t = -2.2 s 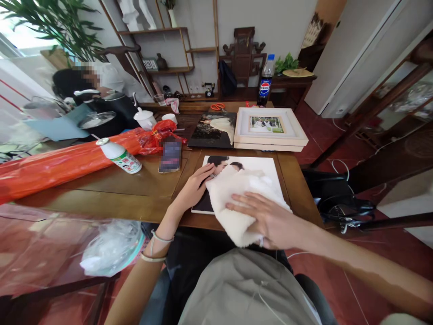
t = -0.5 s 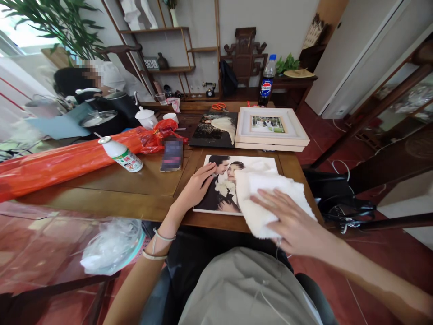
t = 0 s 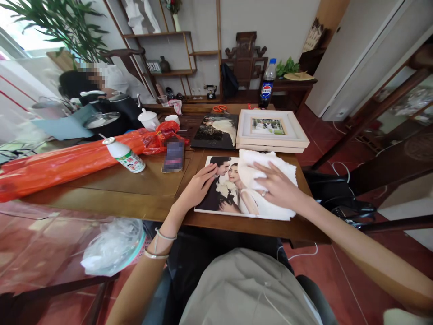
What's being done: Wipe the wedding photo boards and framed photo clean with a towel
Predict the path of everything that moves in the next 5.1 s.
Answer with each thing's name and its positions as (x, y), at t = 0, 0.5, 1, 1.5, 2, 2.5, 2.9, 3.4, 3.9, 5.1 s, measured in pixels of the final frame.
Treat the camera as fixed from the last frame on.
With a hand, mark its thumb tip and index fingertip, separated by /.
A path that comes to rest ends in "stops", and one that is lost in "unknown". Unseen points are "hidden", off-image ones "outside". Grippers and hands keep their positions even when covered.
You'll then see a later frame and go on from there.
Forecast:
white towel: (267, 181) (234, 192) (287, 207) (237, 166) (244, 163) (272, 185) (259, 172) (239, 194) (269, 182) (250, 182)
left hand: (215, 177)/(221, 169) (213, 180)/(221, 171) (215, 177)/(222, 169) (215, 177)/(221, 171) (214, 177)/(220, 170) (214, 177)/(221, 169) (214, 177)/(221, 169) (213, 178)/(222, 170) (214, 177)/(221, 169) (200, 166)/(203, 159)
right hand: (259, 191)/(251, 187) (205, 212)/(207, 196) (258, 215)/(255, 209) (217, 159)/(218, 167) (227, 165)/(224, 167) (255, 205)/(249, 199) (240, 182)/(237, 177) (229, 224)/(223, 218) (263, 204)/(253, 200) (229, 194)/(225, 187)

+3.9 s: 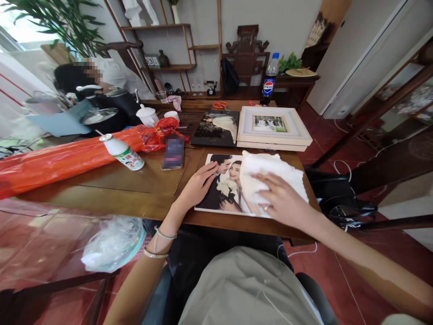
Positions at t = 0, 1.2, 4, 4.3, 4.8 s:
white towel: (271, 181) (251, 180) (278, 184) stops
left hand: (215, 175)/(222, 167) (200, 164)/(203, 157) unknown
right hand: (264, 203)/(254, 199) (230, 193)/(225, 186) (279, 200)/(267, 201) (279, 202)/(266, 200) (283, 200)/(268, 196)

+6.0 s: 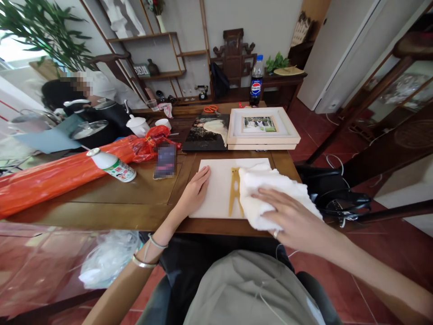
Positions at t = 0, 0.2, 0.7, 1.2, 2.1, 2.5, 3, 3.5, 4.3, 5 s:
white towel: (274, 197) (267, 174) (273, 194) (271, 192) (241, 190) (236, 188) (239, 181) (236, 188) (242, 167) (264, 192)
right hand: (277, 224)/(262, 223) (260, 188)/(255, 187) (276, 219)/(260, 220) (267, 214)/(252, 211) (231, 219)/(222, 213) (208, 205)/(209, 197) (220, 195)/(214, 188) (222, 207)/(213, 202) (233, 174)/(223, 166) (261, 206)/(244, 201)

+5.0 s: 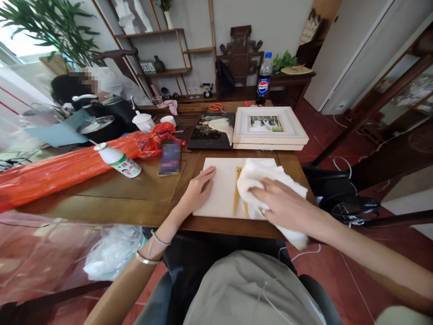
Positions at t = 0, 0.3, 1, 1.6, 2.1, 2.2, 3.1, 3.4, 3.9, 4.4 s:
white towel: (271, 192) (259, 177) (250, 174) (242, 178) (239, 188) (246, 178) (271, 176) (270, 191) (262, 176) (262, 203)
right hand: (267, 206)/(249, 200) (245, 193)/(234, 185) (237, 191)/(226, 182) (225, 192)/(217, 182) (230, 214)/(217, 201) (234, 194)/(223, 181) (269, 189)/(259, 188) (273, 220)/(257, 211) (254, 186)/(249, 179) (265, 239)/(249, 223)

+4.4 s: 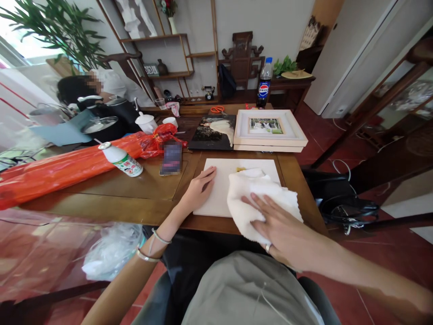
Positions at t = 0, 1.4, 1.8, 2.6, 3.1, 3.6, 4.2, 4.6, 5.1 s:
white towel: (261, 203) (258, 188) (254, 174) (250, 176) (242, 184) (235, 204) (244, 200) (253, 178) (250, 198)
right hand: (264, 239)/(248, 223) (257, 215)/(241, 206) (253, 186)/(239, 188) (225, 185)/(228, 180) (215, 202)/(218, 197) (211, 227)/(212, 215) (225, 230)/(219, 220) (239, 195)/(232, 189) (247, 230)/(234, 226)

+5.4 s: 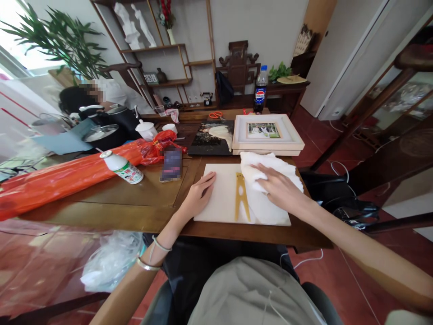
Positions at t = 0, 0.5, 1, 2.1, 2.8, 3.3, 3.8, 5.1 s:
white towel: (271, 180) (275, 220) (275, 184) (281, 208) (277, 204) (258, 177) (278, 180) (221, 170)
right hand: (272, 189)/(253, 187) (276, 250)/(259, 252) (274, 207)/(258, 203) (283, 240)/(267, 238) (281, 236)/(266, 235) (247, 181)/(239, 181) (260, 174)/(259, 175) (205, 166)/(211, 169)

